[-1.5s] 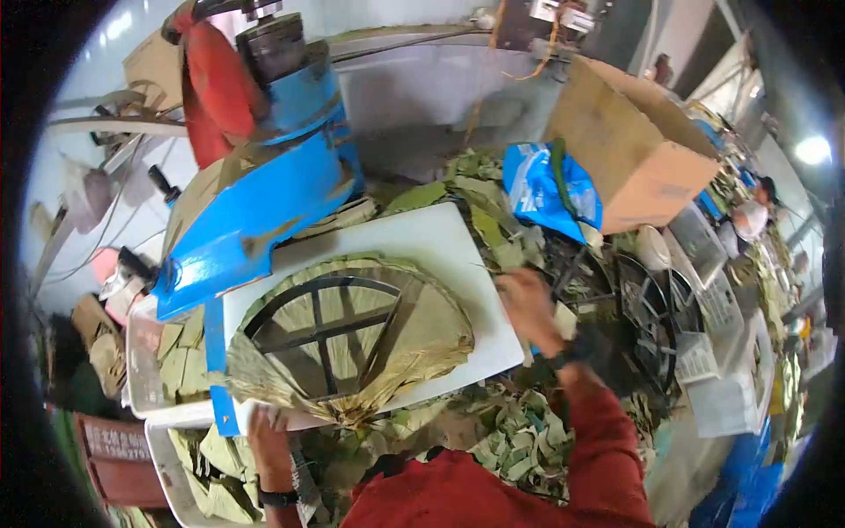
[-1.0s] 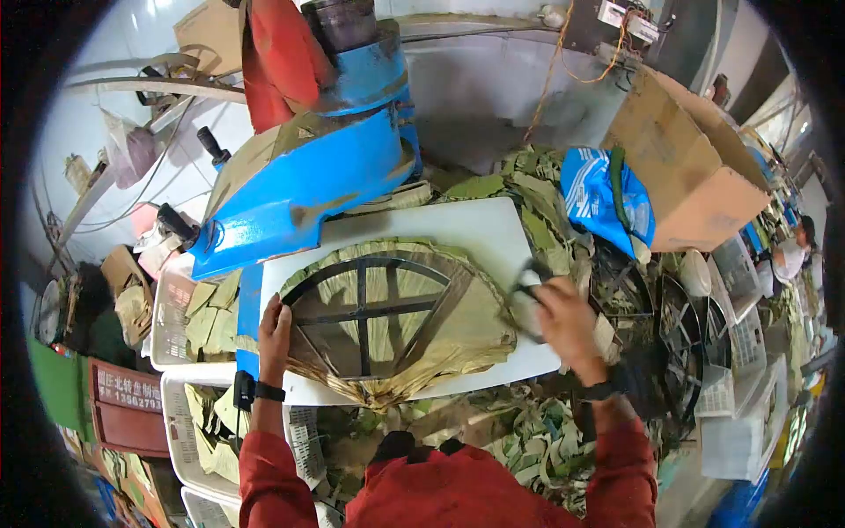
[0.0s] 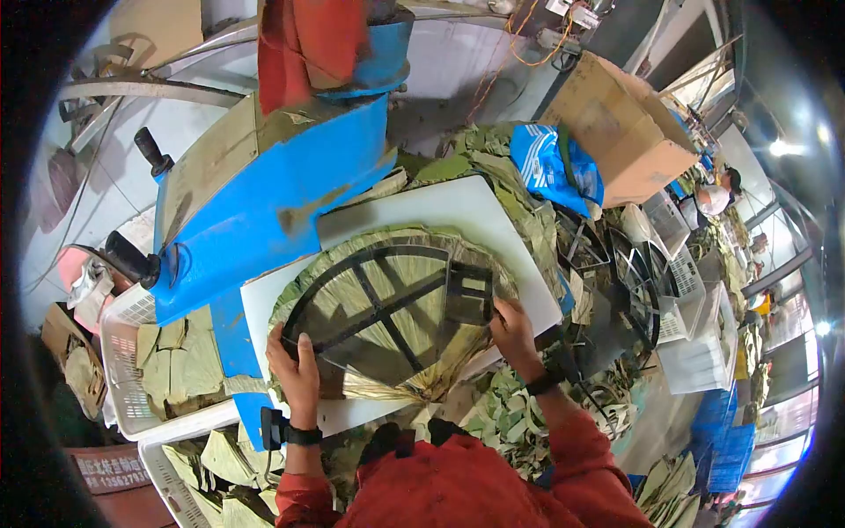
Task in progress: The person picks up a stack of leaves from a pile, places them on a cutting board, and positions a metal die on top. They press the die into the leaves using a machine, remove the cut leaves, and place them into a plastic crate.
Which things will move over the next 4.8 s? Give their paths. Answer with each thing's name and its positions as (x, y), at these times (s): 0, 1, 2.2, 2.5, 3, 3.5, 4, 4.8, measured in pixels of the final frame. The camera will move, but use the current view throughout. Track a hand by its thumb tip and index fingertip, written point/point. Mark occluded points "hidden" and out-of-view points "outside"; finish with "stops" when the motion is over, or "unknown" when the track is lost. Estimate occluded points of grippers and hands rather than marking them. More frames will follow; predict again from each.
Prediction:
blue swing arm of the cutting press: (264, 195) (261, 204) (380, 261) (377, 261) (316, 266) (260, 201) stops
bunch of ragged leaf trimmings: hidden hidden hidden hidden hidden hidden (370, 243) (652, 339)
left hand: (303, 339)/(281, 324) (100, 304)/(123, 290) (328, 394)/(288, 346) (325, 393)/(292, 348) (416, 430)/(400, 413) (404, 410)/(399, 391) (416, 406)/(418, 381) (464, 336)/(461, 303)
right hand: (498, 317)/(497, 301) (497, 331)/(493, 316) (559, 306)/(536, 273) (556, 304)/(532, 275) (457, 406)/(428, 380) (453, 388)/(434, 366) (473, 294)/(462, 285) (680, 358)/(671, 349)

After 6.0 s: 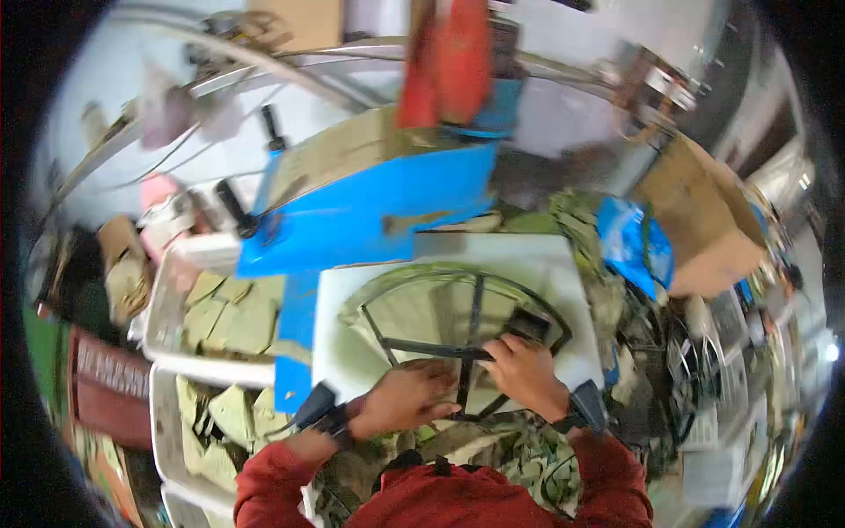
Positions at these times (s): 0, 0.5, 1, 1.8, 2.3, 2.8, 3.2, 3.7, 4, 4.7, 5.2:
fan-shaped metal cutting die: (469, 346) (636, 408) (625, 401) stops
stack of dried lotus leaves: (416, 317) (433, 331) (436, 378) (380, 429) (274, 497) outside outside stops
left hand: (456, 408)/(451, 380) (399, 321)/(403, 279) (415, 388)/(394, 333) (318, 519)/(344, 482) outside outside outside unknown
right hand: (489, 366)/(492, 350) (640, 419)/(644, 420) (543, 419)/(532, 413) (443, 448)/(427, 430) (292, 522)/(279, 508) outside outside unknown

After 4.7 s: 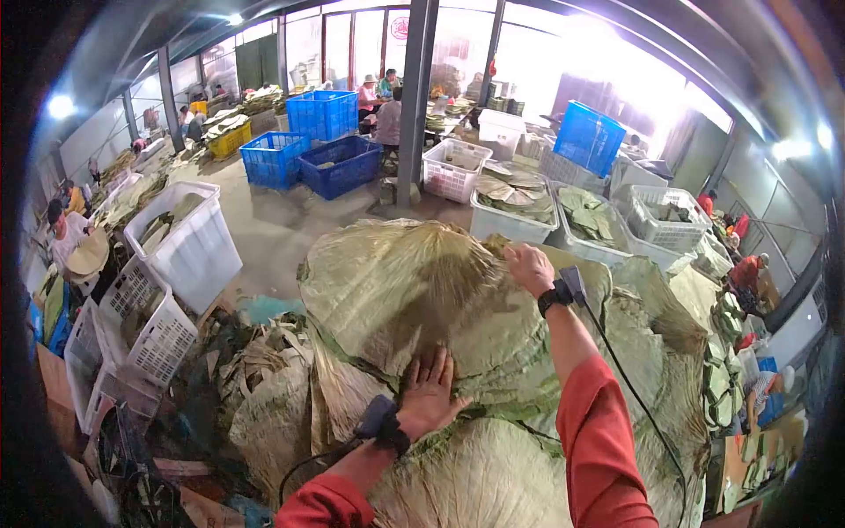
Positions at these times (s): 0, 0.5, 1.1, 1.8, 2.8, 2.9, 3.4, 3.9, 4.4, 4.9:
left hand: (467, 399)/(447, 355) (469, 401)/(449, 358) (454, 394)/(446, 357) outside/(739, 520) unknown
right hand: (507, 249)/(516, 254) (490, 265)/(510, 270) (475, 347)/(472, 334) unknown

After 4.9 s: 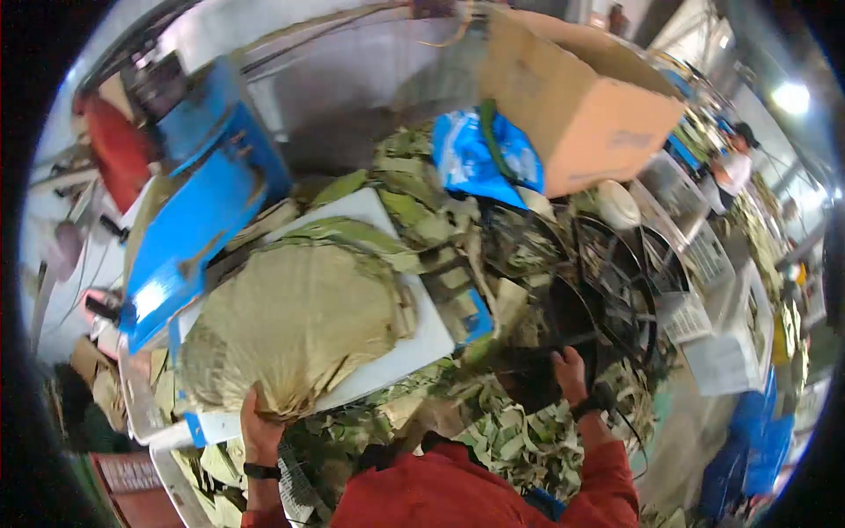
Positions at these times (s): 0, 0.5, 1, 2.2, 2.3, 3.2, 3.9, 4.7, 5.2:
fan-shaped metal cutting die: (548, 343) (328, 329) (256, 334) (248, 338) stops
small rectangular metal die: (456, 290) hidden hidden (312, 300) (333, 300) (334, 301) (331, 301) hidden hidden
blue swing arm of the cutting press: (185, 244) (185, 244) (185, 244) (185, 244) (185, 244) (169, 254) (169, 292) (217, 310) (243, 303)
stack of dried lotus leaves: (291, 323) (269, 341) (275, 339) stops
left hand: (251, 389)/(266, 380) (249, 400)/(255, 404) (253, 406)/(257, 406) (96, 341)/(93, 329) (89, 326)/(90, 313) (84, 308)/(99, 300) (99, 373)/(117, 352) (137, 396)/(137, 366) (173, 402)/(161, 366)
right hand: (553, 357)/(560, 351) (326, 352)/(322, 335) (258, 339)/(251, 322) (323, 310)/(324, 303) (341, 320)/(342, 312) (341, 311)/(348, 301) (353, 331)/(359, 308) (268, 348)/(243, 336) (320, 321)/(293, 302)

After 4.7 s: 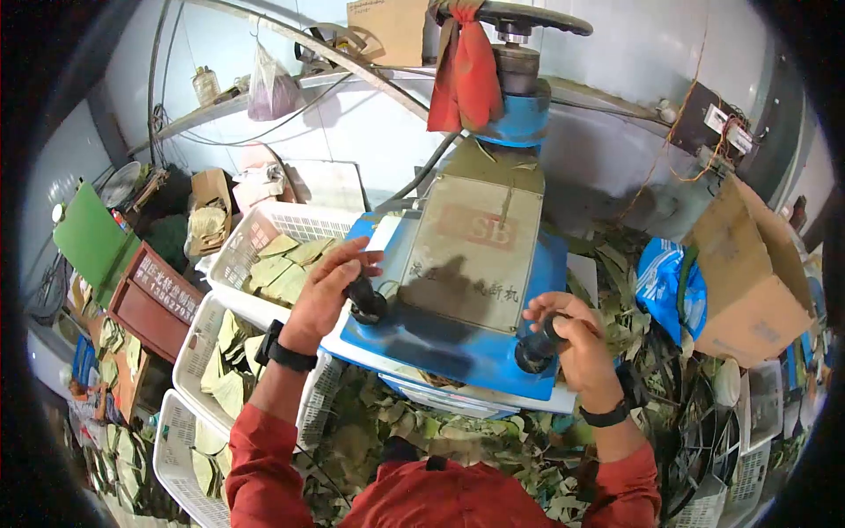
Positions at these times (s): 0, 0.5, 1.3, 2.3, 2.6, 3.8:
blue swing arm of the cutting press: (469, 264) (485, 276) (437, 262) (420, 186) stops
bunch of ragged leaf trimmings: hidden hidden hidden (463, 262) (436, 284) hidden
left hand: (352, 263)/(367, 243) (390, 298)/(394, 263) (384, 395)/(390, 387) (412, 371)/(431, 358) (493, 328)/(516, 304) (431, 327)/(440, 322)
right hand: (559, 323)/(541, 303) (586, 330)/(574, 306) (455, 337)/(458, 306) (526, 322)/(530, 311) (502, 336)/(519, 318) (697, 490)/(701, 485)

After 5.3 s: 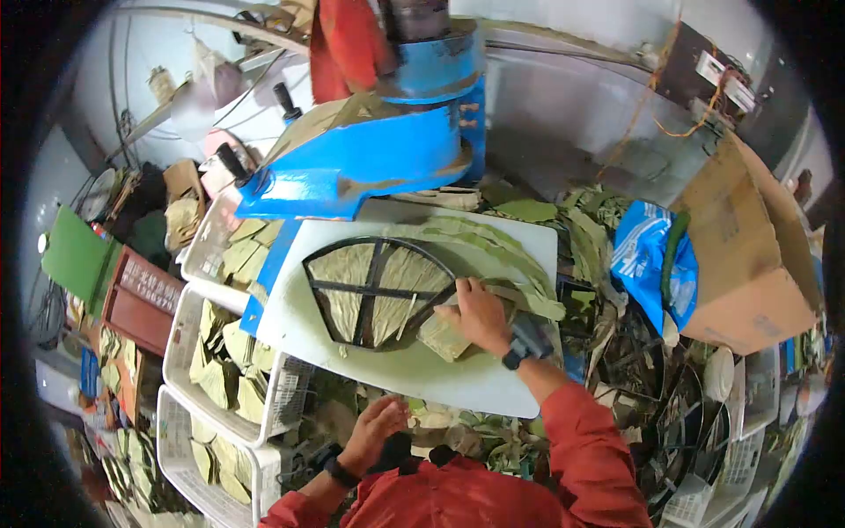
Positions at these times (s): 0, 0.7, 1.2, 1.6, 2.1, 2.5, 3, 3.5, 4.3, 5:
fan-shaped metal cutting die: (371, 290) (371, 290) (371, 290) (364, 289) (411, 350) (594, 461) hidden hidden hidden hidden
stack of dried lotus leaves: (371, 293) (371, 293) (371, 293) (371, 293) (371, 293) (383, 295) (374, 364) (257, 387) (216, 373) (160, 452)
small stack of rectangular leaf pieces: (446, 333) (724, 299) hidden hidden hidden hidden hidden hidden hidden hidden
left hand: (392, 407)/(401, 401) (491, 421)/(503, 396) (319, 356)/(319, 342) (347, 357)/(345, 333) (302, 378)/(316, 360) (364, 275)/(374, 234) (345, 358)/(332, 303) (242, 400)/(239, 386) (234, 435)/(243, 435) (258, 467)/(266, 467)
right hand: (447, 307)/(460, 294) (751, 311)/(743, 291) (743, 280)/(744, 267) (381, 302)/(387, 287) (414, 380)/(433, 368) (588, 483)/(593, 478) (390, 422)/(398, 409) (266, 392)/(266, 380) (211, 355)/(214, 350) (163, 438)/(165, 434)

